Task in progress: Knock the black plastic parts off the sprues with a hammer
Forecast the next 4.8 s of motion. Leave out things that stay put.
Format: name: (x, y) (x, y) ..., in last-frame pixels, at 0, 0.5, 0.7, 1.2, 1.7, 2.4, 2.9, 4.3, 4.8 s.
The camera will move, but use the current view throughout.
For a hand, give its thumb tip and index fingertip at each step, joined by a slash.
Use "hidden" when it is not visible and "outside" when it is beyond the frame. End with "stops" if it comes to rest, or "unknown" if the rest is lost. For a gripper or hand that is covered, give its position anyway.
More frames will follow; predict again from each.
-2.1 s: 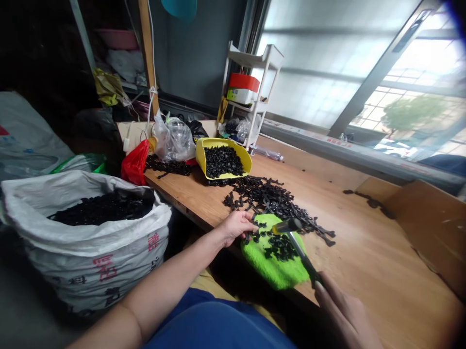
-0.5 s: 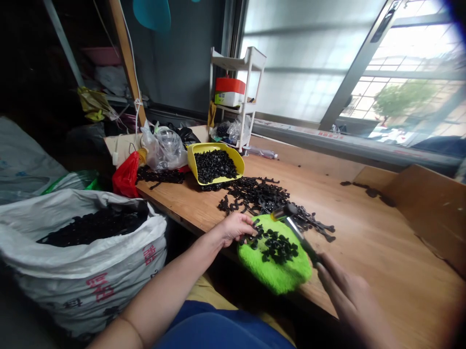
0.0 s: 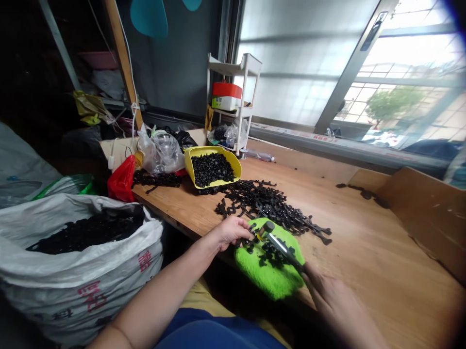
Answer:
hammer with yellow tip and black grip: (293, 260) (310, 256) (309, 255) (306, 256) (299, 242) (297, 240) hidden hidden (348, 265)
black plastic sprue with parts: (248, 239) (252, 236) (251, 236) (251, 236) (250, 235) (249, 234) (246, 227) (261, 228) (260, 228)
left hand: (256, 239)/(253, 232) (256, 234)/(255, 229) (255, 229)/(256, 229) (253, 228)/(254, 231) (252, 226)/(249, 233) (253, 227)/(246, 234) (247, 221)/(247, 223) (264, 223)/(255, 216) (263, 224)/(253, 215)
right hand: (302, 275)/(300, 279) (325, 285)/(319, 267) (323, 285)/(316, 268) (323, 283)/(316, 268) (308, 259)/(305, 259) (305, 256)/(302, 261) unknown

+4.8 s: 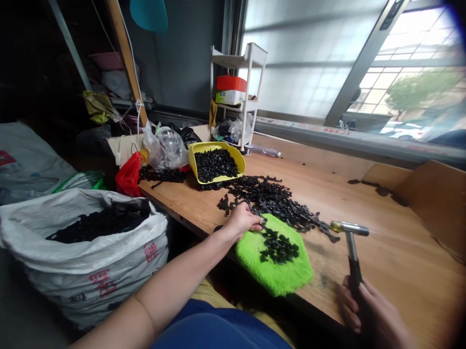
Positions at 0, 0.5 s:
hammer with yellow tip and black grip: (355, 265) (307, 251)
right hand: (358, 285)/(346, 291) (319, 274)/(314, 267)

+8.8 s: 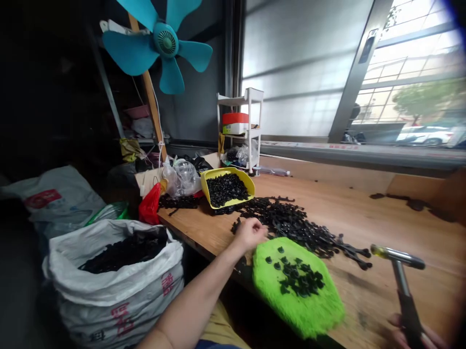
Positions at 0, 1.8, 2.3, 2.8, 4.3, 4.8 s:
hammer with yellow tip and black grip: hidden hidden (309, 278) (308, 277) hidden (347, 286)
black plastic sprue with parts: hidden (263, 249) (262, 252) (262, 252) (274, 244) (272, 244)
left hand: (262, 229)/(261, 230) (266, 241)/(259, 241) (266, 243)/(259, 242) (267, 242)/(262, 241) (278, 238)/(277, 240) (276, 235)/(273, 236)

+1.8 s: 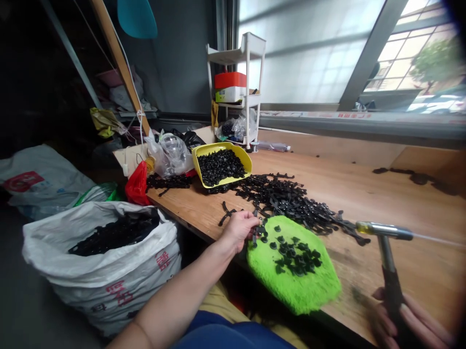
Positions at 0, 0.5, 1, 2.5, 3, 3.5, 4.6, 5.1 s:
hammer with yellow tip and black grip: hidden (306, 259) (306, 259) hidden (347, 267) (338, 259) (347, 251) (340, 256)
black plastic sprue with parts: (258, 231) (258, 233) (257, 234) (271, 226) (269, 225) (270, 226) (260, 232) (261, 248)
left hand: (262, 222)/(254, 223) (262, 224)/(255, 224) (264, 224)/(258, 223) (275, 220)/(274, 221) (273, 217)/(270, 217) (275, 219)/(272, 218) (269, 223)/(266, 226) (266, 238)/(265, 243)

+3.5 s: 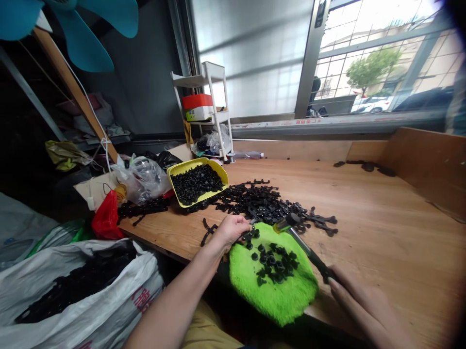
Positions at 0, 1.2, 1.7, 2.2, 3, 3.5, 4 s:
hammer with yellow tip and black grip: (312, 256) (317, 246) (311, 254) (305, 261) (329, 259) (337, 261) (312, 259)
black plastic sprue with parts: (248, 237) (239, 245) (241, 262) (242, 261) (242, 234) (256, 234) (252, 228)
left hand: (252, 227)/(249, 228) (245, 234)/(244, 238) (244, 250)/(245, 256) (242, 250)/(243, 256) (246, 231)/(242, 226) (258, 229)/(249, 227) (261, 229)/(248, 228)
right hand: (335, 286)/(324, 266) (340, 278)/(329, 256) unknown

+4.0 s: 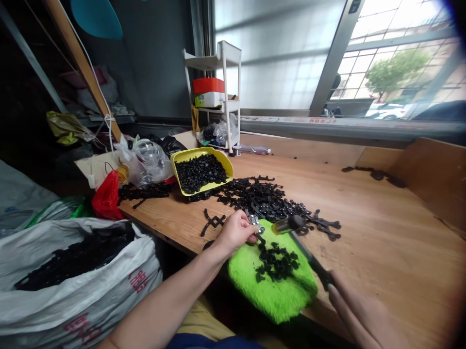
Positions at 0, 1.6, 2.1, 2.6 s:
hammer with yellow tip and black grip: (313, 262) hidden (392, 280) hidden
black plastic sprue with parts: (213, 222) (213, 222) (222, 215) (214, 220)
left hand: (265, 226)/(251, 223) (137, 227)/(133, 228) (222, 225)/(216, 221) (242, 237)/(246, 239)

